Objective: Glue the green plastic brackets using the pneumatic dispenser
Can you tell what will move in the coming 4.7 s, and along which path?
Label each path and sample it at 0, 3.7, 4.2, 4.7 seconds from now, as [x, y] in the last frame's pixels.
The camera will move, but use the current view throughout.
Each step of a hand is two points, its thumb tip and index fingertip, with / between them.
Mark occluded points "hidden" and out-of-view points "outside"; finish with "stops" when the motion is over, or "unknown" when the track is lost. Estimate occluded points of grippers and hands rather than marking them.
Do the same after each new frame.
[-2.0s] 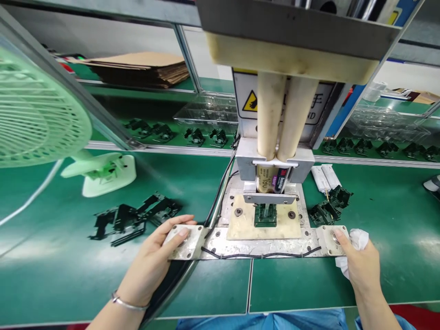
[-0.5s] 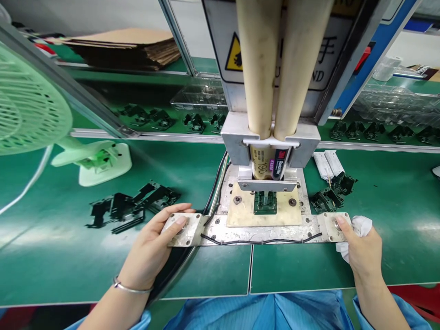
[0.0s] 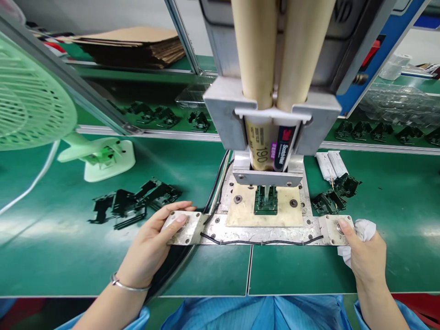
white wiping cloth: [360, 236] [313, 249] [379, 240] [360, 237]
green plastic bracket: hidden [281, 253] [266, 198] [266, 202]
left hand: [190, 214]/[189, 206] [279, 264]/[273, 228] [269, 209]/[261, 187] [195, 210]/[199, 202]
right hand: [339, 220]/[350, 230] [300, 255]/[304, 262] [368, 228]/[359, 230] [340, 221]/[345, 216]

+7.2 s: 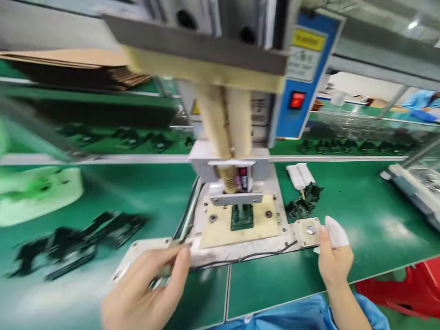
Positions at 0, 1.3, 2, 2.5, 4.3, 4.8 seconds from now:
white wiping cloth: [335, 234] [336, 237] [336, 236] [280, 290] hidden hidden
green plastic bracket: [242, 216] [242, 216] [242, 218] outside hidden hidden
left hand: [188, 251]/[188, 252] [196, 246]/[192, 248] [245, 221]/[246, 204] [241, 272]/[246, 318] unknown
right hand: [321, 226]/[324, 220] [319, 228]/[325, 225] [318, 229]/[326, 223] outside/[255, 315] unknown

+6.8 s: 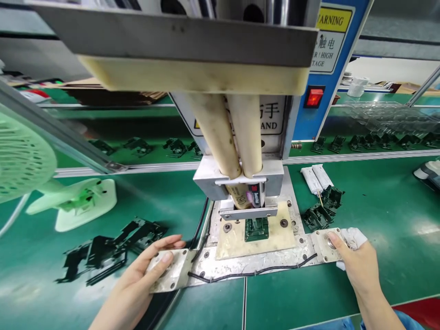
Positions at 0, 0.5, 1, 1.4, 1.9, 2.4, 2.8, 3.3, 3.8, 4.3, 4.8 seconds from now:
white wiping cloth: [353, 241] [353, 242] [353, 241] [355, 240] [356, 239] [356, 239] [356, 239] [356, 239] [356, 240] [367, 243] outside
green plastic bracket: [256, 228] [256, 228] [256, 228] [256, 228] [256, 228] [256, 228] [256, 228] [256, 228] [256, 228] [252, 266] outside
left hand: [174, 248]/[178, 238] [175, 249]/[179, 239] [175, 251]/[180, 240] [176, 252]/[183, 240] [178, 251]/[182, 241] [180, 251]/[182, 241] [179, 251]/[181, 241] [179, 249]/[182, 241] [254, 242]/[243, 205] [265, 261]/[260, 247] outside/[282, 305]
right hand: [329, 230]/[335, 239] [328, 231]/[337, 239] [328, 234]/[340, 232] [328, 233]/[342, 236] [330, 230]/[342, 234] [330, 231]/[341, 236] [330, 231]/[341, 234] [330, 230]/[342, 235] [329, 232]/[340, 235] [350, 238]/[353, 227] outside

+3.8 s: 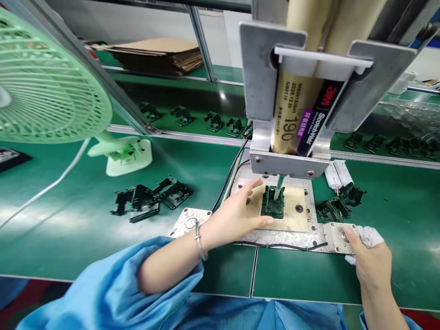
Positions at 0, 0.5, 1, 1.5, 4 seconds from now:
white wiping cloth: [368, 239] [381, 244] [305, 316] outside [318, 241]
green plastic bracket: [273, 203] [268, 237] [274, 294] [270, 311] hidden
left hand: [270, 217]/[261, 183] [282, 234]/[275, 223] [283, 324]/[300, 272] outside/[264, 293] [285, 254]/[275, 224]
right hand: [342, 225]/[350, 232] [364, 235]/[367, 226] outside/[299, 318] outside [297, 248]/[306, 260]

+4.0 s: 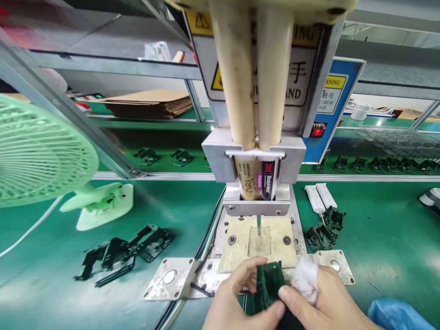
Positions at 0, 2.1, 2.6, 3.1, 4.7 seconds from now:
white wiping cloth: [305, 278] hidden hidden hidden [360, 267]
green plastic bracket: [270, 288] [262, 243] stops
left hand: [275, 300]/[264, 263] [180, 265]/[184, 260] [181, 265]/[187, 259] [182, 261]/[185, 254] unknown

